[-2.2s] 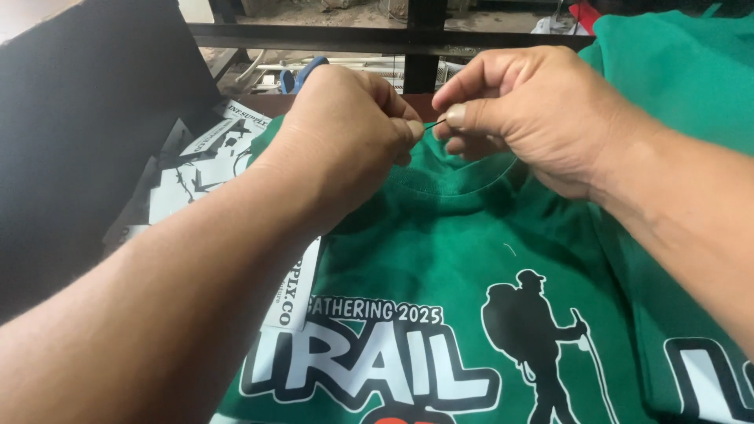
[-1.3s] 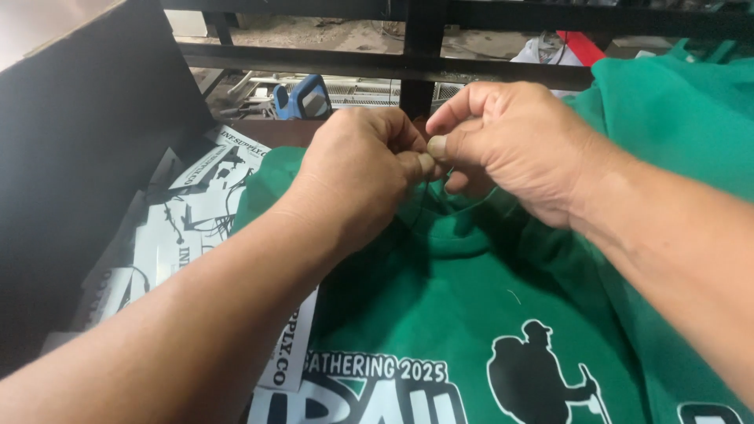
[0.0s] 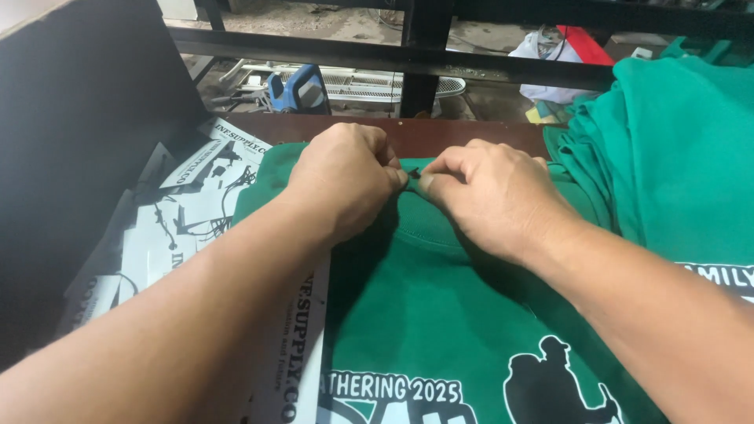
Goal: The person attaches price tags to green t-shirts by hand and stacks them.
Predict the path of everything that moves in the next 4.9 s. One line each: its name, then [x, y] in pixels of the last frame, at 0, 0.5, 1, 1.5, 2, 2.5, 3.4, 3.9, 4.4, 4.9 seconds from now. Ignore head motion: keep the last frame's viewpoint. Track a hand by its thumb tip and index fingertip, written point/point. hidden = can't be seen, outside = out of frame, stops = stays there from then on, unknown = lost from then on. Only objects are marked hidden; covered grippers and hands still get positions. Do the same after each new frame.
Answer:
left hand: [396, 170]/[393, 177] [391, 162]/[393, 171] [394, 168]/[391, 176] [386, 156]/[392, 164] [388, 142]/[382, 160] [394, 152]/[399, 156] [392, 151]/[388, 166] [398, 156]/[393, 170] stops
right hand: [434, 178]/[425, 184] [419, 198]/[419, 189] [418, 194]/[417, 175] [430, 171]/[421, 183] [407, 152]/[406, 143] [410, 149]/[414, 164] [436, 167]/[436, 180] [438, 163]/[440, 173] stops

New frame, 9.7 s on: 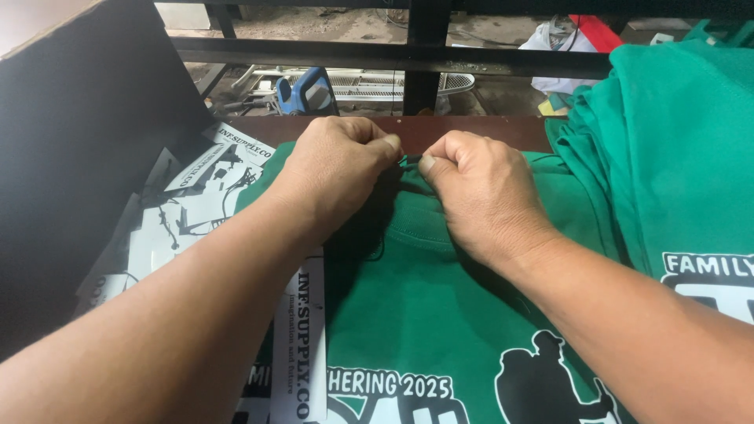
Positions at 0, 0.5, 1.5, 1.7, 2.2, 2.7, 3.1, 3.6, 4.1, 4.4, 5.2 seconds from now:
white paper tag with black string: [300, 337] [301, 339] [301, 335] [300, 334] [300, 334] [300, 334] [300, 333] [300, 336] [297, 334] [313, 316] [442, 218]
left hand: [396, 143]/[391, 170] [403, 155]/[403, 167] [402, 140]/[392, 162] [400, 150]/[398, 164] [407, 151]/[405, 168] [395, 148]/[402, 163] [406, 143]/[403, 162] [406, 151]/[405, 167] [401, 143]/[401, 145] [399, 158]/[390, 163] outside/[426, 361]
right hand: [428, 160]/[428, 175] [426, 159]/[426, 176] [425, 161]/[430, 176] [425, 159]/[430, 177] [423, 160]/[435, 183] [424, 162]/[430, 183] [424, 159]/[426, 178] [424, 151]/[426, 160] [442, 137]/[445, 154] [510, 99]/[511, 118] [640, 203]/[637, 223]

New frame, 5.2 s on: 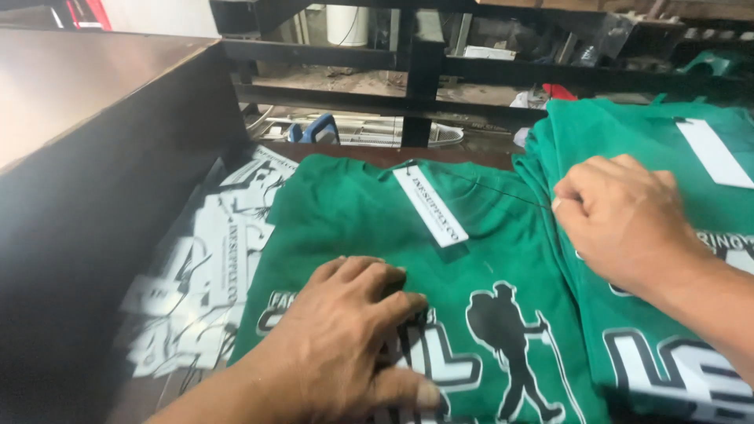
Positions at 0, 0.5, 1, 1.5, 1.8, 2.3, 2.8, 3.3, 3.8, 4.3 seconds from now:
green printed t-shirt: [406, 294] [414, 277] [409, 260] [414, 264] [419, 263] [414, 271] [417, 269] [412, 278] [410, 288] [396, 292]
left hand: [434, 380]/[417, 298] [365, 349]/[388, 325] [358, 330]/[363, 291] [263, 284]/[256, 306] [299, 304]/[295, 300] [294, 240]/[305, 268] [302, 270]/[267, 232] [294, 289]/[256, 257] [286, 208]/[308, 232] [303, 222]/[315, 228]
right hand: [567, 199]/[570, 217] [514, 271]/[507, 265] [537, 306]/[509, 271] [596, 280]/[594, 292] [590, 294]/[576, 280] [536, 312]/[534, 293] [544, 317]/[568, 264] [536, 225]/[502, 268] [501, 221]/[522, 226] [465, 207]/[460, 200]

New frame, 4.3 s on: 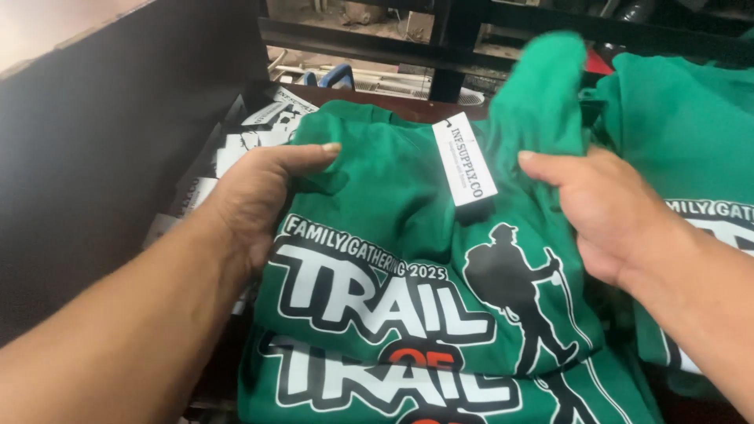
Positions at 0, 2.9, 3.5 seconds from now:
green printed t-shirt: [424, 247] [745, 287] [745, 287]
green printed t-shirt: hidden [460, 275] [433, 274]
left hand: [340, 163]/[350, 172] [484, 193]/[449, 129] [403, 208]/[378, 185]
right hand: [518, 159]/[509, 152] outside [512, 212]/[502, 190]

